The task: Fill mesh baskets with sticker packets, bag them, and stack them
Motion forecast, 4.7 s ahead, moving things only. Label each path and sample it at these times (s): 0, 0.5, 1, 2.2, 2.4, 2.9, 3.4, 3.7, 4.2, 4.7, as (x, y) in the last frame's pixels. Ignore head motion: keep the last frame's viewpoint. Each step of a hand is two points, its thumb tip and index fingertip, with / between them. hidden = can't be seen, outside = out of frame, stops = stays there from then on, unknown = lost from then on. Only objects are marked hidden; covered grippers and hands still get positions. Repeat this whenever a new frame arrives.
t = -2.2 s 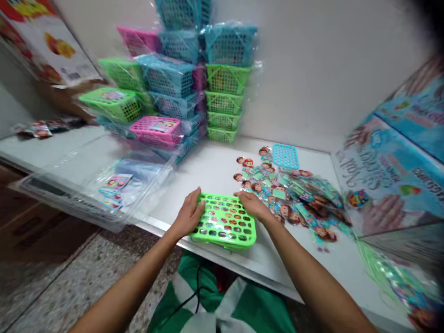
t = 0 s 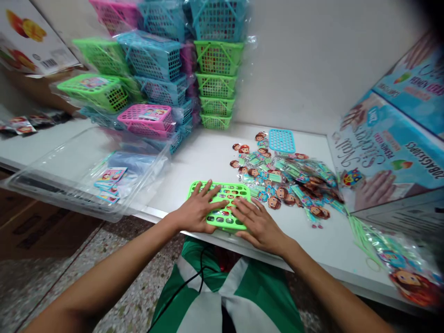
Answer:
green mesh basket with lid: (219, 205) (219, 207) (217, 206) (216, 212) (217, 215) (235, 215) (234, 212) (234, 214) (235, 206) (238, 210)
right hand: (241, 231)/(236, 206) (238, 232)/(231, 216) (248, 214)/(246, 195) (246, 183)/(238, 185) (245, 181)/(237, 186) (237, 180)/(234, 182) (236, 179)/(232, 183) (237, 178)/(234, 180) (225, 186)/(227, 176) (208, 208)/(199, 191)

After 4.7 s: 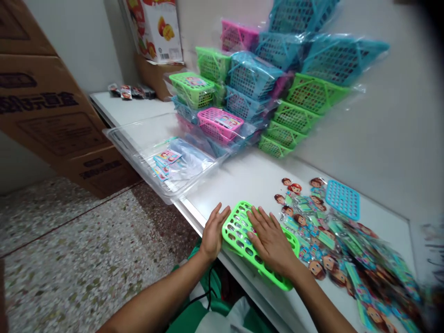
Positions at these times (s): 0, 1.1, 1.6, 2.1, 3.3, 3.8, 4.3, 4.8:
green mesh basket with lid: (259, 244) (263, 214) stops
clear plastic bag: hidden (179, 158) (184, 153) (175, 141) (248, 123) (222, 204) (240, 217) (220, 209)
left hand: (222, 214)/(224, 203) (227, 227)/(229, 214) unknown
right hand: (249, 234)/(246, 212) (197, 167)/(199, 160) (186, 171)/(186, 173) (192, 132)/(198, 144) (274, 136)/(271, 141) (238, 204)/(230, 201) (254, 220)/(239, 215) (235, 217)/(235, 223)

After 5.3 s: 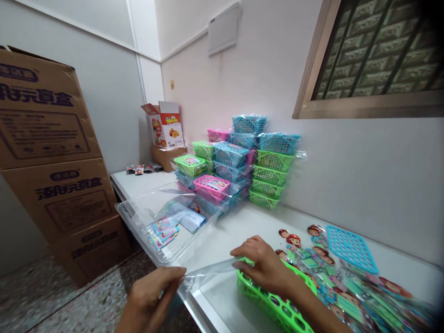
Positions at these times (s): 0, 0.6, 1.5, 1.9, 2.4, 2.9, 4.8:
green mesh basket with lid: (276, 294) (276, 294) (276, 294) (276, 294) (276, 294) (275, 304) outside
clear plastic bag: (212, 280) (208, 268) (230, 275) (247, 301) (235, 281) (229, 270) (243, 277)
left hand: (179, 284)/(187, 276) (179, 251)/(172, 248) (209, 254)/(209, 244) (225, 263)/(224, 256) (212, 257)/(212, 249) (220, 257)/(222, 256) (260, 280)/(255, 286)
right hand: (235, 264)/(229, 259) (232, 252)/(243, 262) (260, 261)/(265, 267) (286, 268)/(283, 265) (267, 283)/(265, 287) (272, 263)/(280, 269) outside/(295, 290)

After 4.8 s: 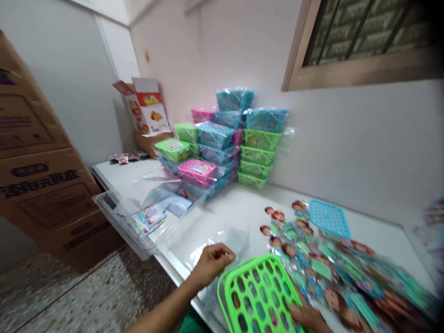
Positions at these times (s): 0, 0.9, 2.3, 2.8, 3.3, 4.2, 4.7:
green mesh basket with lid: (262, 301) (248, 315) hidden hidden (250, 320) outside outside
clear plastic bag: (221, 254) (223, 250) (240, 251) (238, 258) (241, 259) (242, 257) (238, 252)
left hand: (236, 256)/(233, 261) (247, 263)/(243, 270) (227, 294)/(226, 288) (206, 284)/(212, 281) (210, 276)/(213, 272) (209, 296)/(208, 268) (220, 281)/(220, 288)
right hand: (293, 305)/(271, 261) outside/(260, 265) unknown

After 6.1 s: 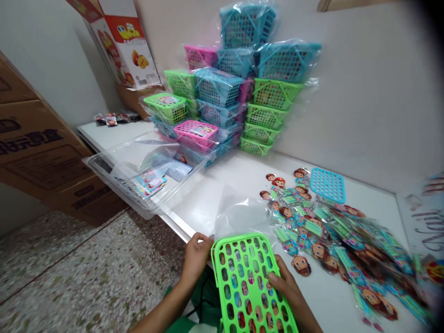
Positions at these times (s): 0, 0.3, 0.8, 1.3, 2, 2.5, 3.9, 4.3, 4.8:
green mesh basket with lid: (251, 289) (252, 288) (252, 289) (252, 289) (249, 290) (247, 290) (245, 284) (244, 282) (244, 280)
clear plastic bag: (241, 216) (240, 215) (240, 216) (237, 215) (234, 214) (238, 216) (233, 217) (231, 215) (231, 214)
left hand: (214, 236)/(208, 243) (216, 235)/(209, 231) (216, 244)/(210, 238) (213, 240)/(209, 234) (208, 253)/(203, 237) (217, 245)/(207, 242) (208, 239)/(212, 241) (209, 246)/(213, 247) (215, 250)/(217, 250)
right hand: (270, 269)/(264, 257) (271, 269)/(265, 255) (273, 271)/(264, 254) (273, 270)/(270, 246) (268, 271)/(262, 255) (267, 272)/(265, 259) (266, 254)/(265, 246) (266, 248)/(263, 252) (263, 236)/(263, 239)

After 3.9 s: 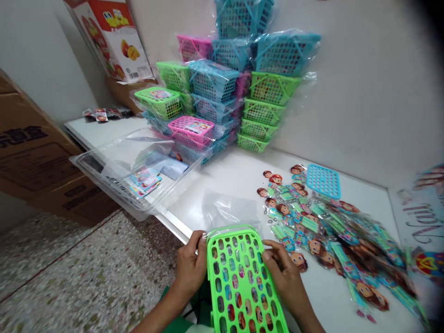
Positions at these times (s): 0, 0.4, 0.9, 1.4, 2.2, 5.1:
green mesh basket with lid: (243, 284) (242, 282) (243, 280) (245, 278) (243, 279) (278, 306)
clear plastic bag: (231, 216) (229, 214) (229, 212) (235, 212) (233, 220) (292, 273)
left hand: (206, 239)/(209, 241) (207, 247)/(211, 247) (212, 250)/(214, 250) (213, 239)/(213, 242) (213, 251)/(214, 240) outside/(247, 250)
right hand: (264, 253)/(263, 244) (264, 247)/(261, 250) (261, 234)/(261, 237) (269, 226)/(267, 230) (265, 255)/(256, 244) unknown

